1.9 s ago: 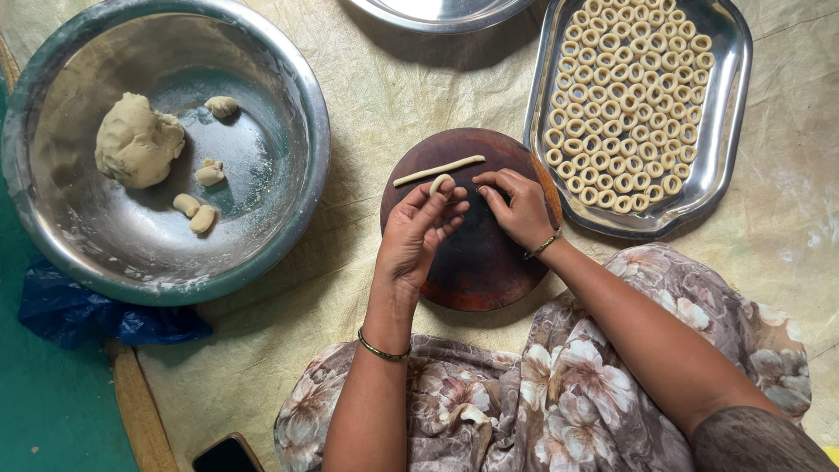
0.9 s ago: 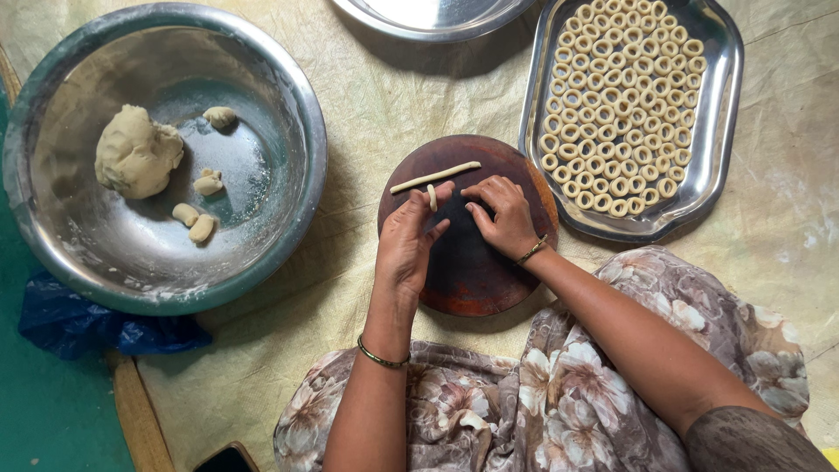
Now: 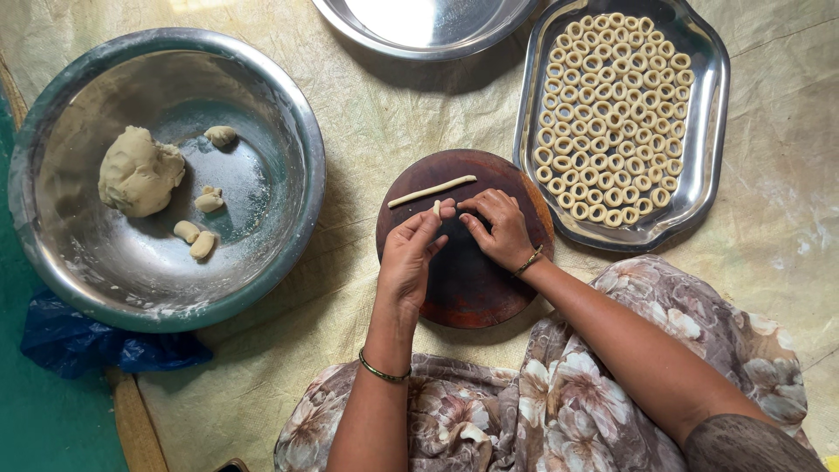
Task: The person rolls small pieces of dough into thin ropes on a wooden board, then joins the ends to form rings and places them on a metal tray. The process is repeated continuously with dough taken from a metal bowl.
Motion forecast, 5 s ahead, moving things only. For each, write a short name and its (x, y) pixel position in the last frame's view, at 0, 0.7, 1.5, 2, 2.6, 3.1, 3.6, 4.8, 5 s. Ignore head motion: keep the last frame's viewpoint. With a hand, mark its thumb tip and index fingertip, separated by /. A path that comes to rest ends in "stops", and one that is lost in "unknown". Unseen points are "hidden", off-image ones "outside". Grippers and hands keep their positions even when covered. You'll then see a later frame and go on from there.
small dough ring: (437, 208) (437, 217) (455, 226) (461, 229) (523, 173) (638, 71) hidden hidden hidden
long dough rope: (433, 190) (433, 190) (433, 190) (433, 190) (433, 190) (433, 190) (433, 190) (423, 199) (447, 215)
left hand: (433, 215)/(447, 214) (432, 211)/(447, 202) (451, 259)/(454, 222) (450, 246)/(461, 231) (451, 230)/(452, 217) (446, 225)/(447, 216) (443, 218)/(446, 206) (364, 210)/(367, 202) (361, 214)/(365, 204)
right hand: (462, 217)/(463, 209) (462, 219)/(462, 207) (465, 219)/(462, 211) (467, 220)/(462, 214) (530, 166)/(530, 159) (631, 67)/(642, 58) (621, 50)/(625, 44) (449, 204)/(440, 193) (472, 225)/(467, 206)

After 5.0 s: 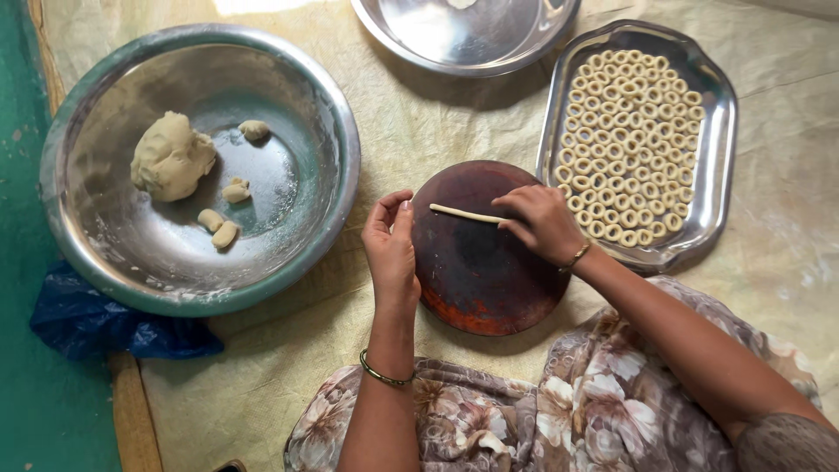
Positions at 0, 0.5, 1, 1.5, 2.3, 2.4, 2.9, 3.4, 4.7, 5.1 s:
long dough rope: (475, 216) (463, 214) (488, 257) (487, 248) (488, 293) (487, 290) (485, 216) (490, 271) (510, 264) (522, 282)
left hand: (407, 202)/(411, 193) (411, 209)/(415, 201) (406, 220)/(408, 213) (395, 244)/(400, 238) (415, 221)/(421, 215) (414, 222)/(419, 215) (416, 217)/(422, 210) (418, 219)/(427, 213) (424, 217)/(429, 211) (425, 217)/(432, 212)
right hand: (504, 224)/(501, 205) (467, 212)/(486, 170) (511, 280)/(519, 250) (535, 242)/(538, 226) (498, 327)/(510, 273) (497, 320)/(512, 268) (490, 159)/(509, 119) (493, 289)/(498, 237) (480, 297)/(483, 242) (480, 338)/(480, 282)

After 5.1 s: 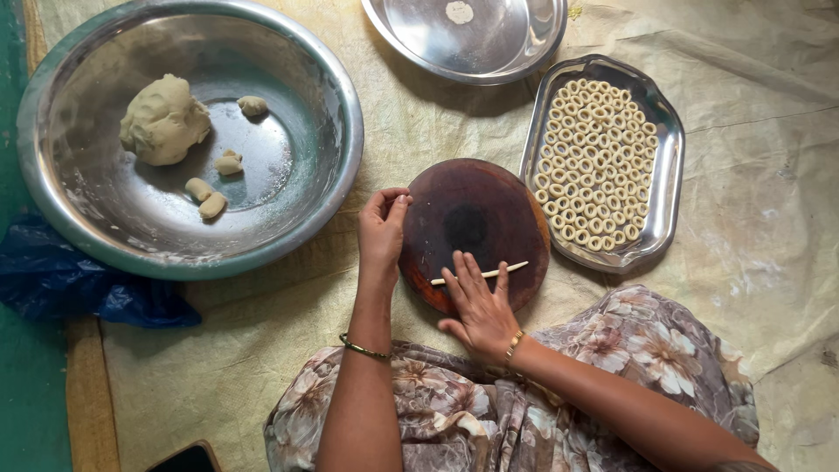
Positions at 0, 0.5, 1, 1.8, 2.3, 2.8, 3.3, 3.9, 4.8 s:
long dough rope: (482, 274) (472, 210) (488, 270) (489, 227) (479, 283) (457, 251) (450, 225) (467, 240) (470, 276)
left hand: (402, 198)/(409, 194) (405, 191)/(408, 186) (403, 196)/(408, 190) (406, 196)/(408, 192) (402, 197)/(404, 193) (403, 196)/(405, 192) (405, 197)/(407, 194) (408, 200)/(410, 196) (417, 220)/(414, 211)
right hand: (440, 324)/(446, 270) (414, 170)/(425, 125) (419, 316)/(424, 259) (406, 193)/(402, 150) (425, 313)/(427, 258) (453, 219)/(457, 175) (465, 211)/(477, 169) (463, 280)/(481, 227) (486, 328)/(499, 274)

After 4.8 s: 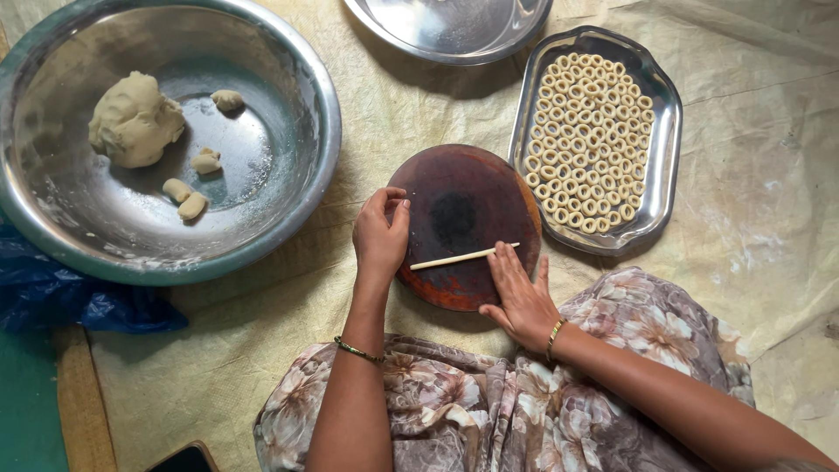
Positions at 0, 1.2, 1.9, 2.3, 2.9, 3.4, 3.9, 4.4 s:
long dough rope: (464, 257) (469, 209) (476, 200) (484, 214) (481, 209) (491, 218) (483, 228) (477, 226)
left hand: (404, 203)/(402, 194) (443, 208)/(444, 208) (464, 204)/(464, 208) (473, 213)/(474, 224) (472, 209)/(477, 216) (484, 218)/(488, 221) (477, 220)/(478, 227) (468, 210)/(477, 224)
right hand: (482, 309)/(493, 254) (496, 210)/(499, 204) (513, 207)/(507, 198) (511, 206)/(517, 183) (486, 234)/(503, 207) (486, 233)/(508, 194) (493, 226)/(505, 195) (495, 214)/(481, 204)

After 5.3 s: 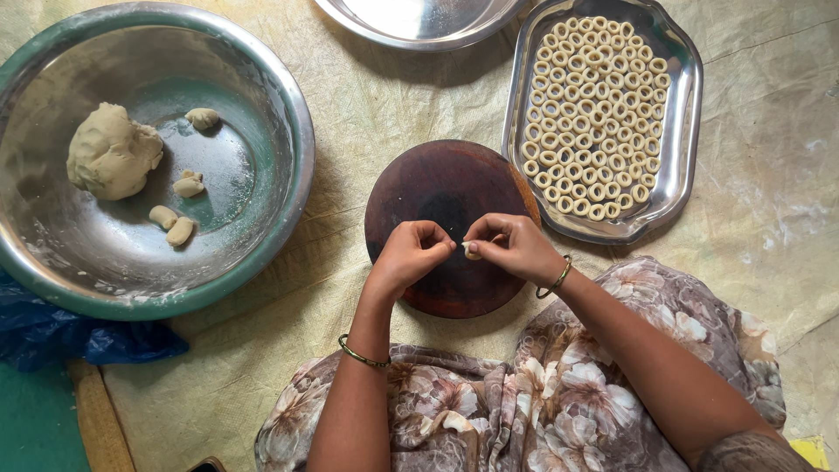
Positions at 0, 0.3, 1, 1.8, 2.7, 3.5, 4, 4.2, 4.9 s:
long dough rope: (469, 248) (474, 234) (472, 229) (471, 236) (458, 221) (459, 229) (465, 229) (457, 220) (453, 216)
left hand: (452, 245)/(449, 250) (438, 224)/(431, 216) (473, 234)/(472, 231) (470, 235)/(474, 235) (448, 216)/(463, 216) (451, 213)/(468, 220) (463, 226)/(474, 223) (449, 213)/(465, 212) (454, 214)/(457, 219)
right hand: (471, 245)/(467, 242) (480, 229)/(474, 224) (480, 227)/(476, 217) (476, 237)/(467, 209) (488, 222)/(483, 197) (473, 232)/(470, 207) (481, 225)/(480, 198) (489, 216)/(488, 191) (478, 220)/(473, 205)

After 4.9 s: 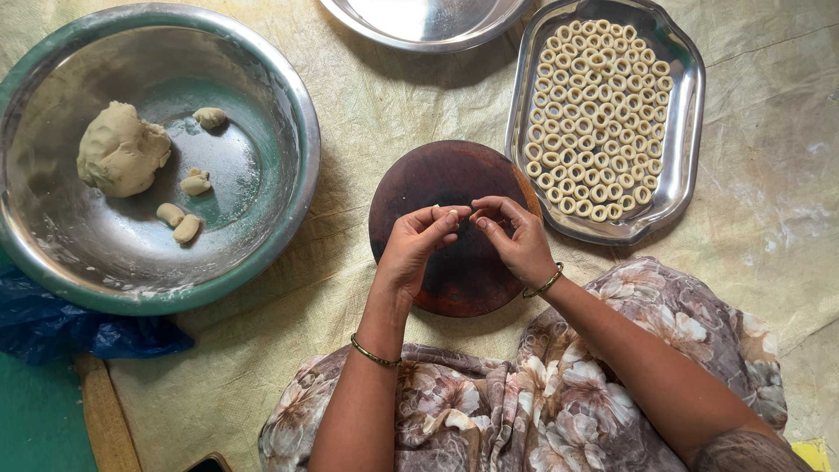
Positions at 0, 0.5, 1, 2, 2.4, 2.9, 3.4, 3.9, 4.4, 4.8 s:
left hand: (455, 214)/(459, 219) (447, 210)/(463, 206) (458, 223)/(466, 227) (448, 212)/(461, 204) (449, 215)/(461, 218) (451, 217)/(464, 220) (460, 227)/(465, 224) (461, 226)/(469, 224) (475, 243)/(477, 234) (470, 235)/(474, 229)
right hand: (480, 221)/(474, 206) (489, 211)/(478, 198) (479, 221)/(477, 200) (477, 221)/(473, 205) (461, 232)/(471, 201) stops

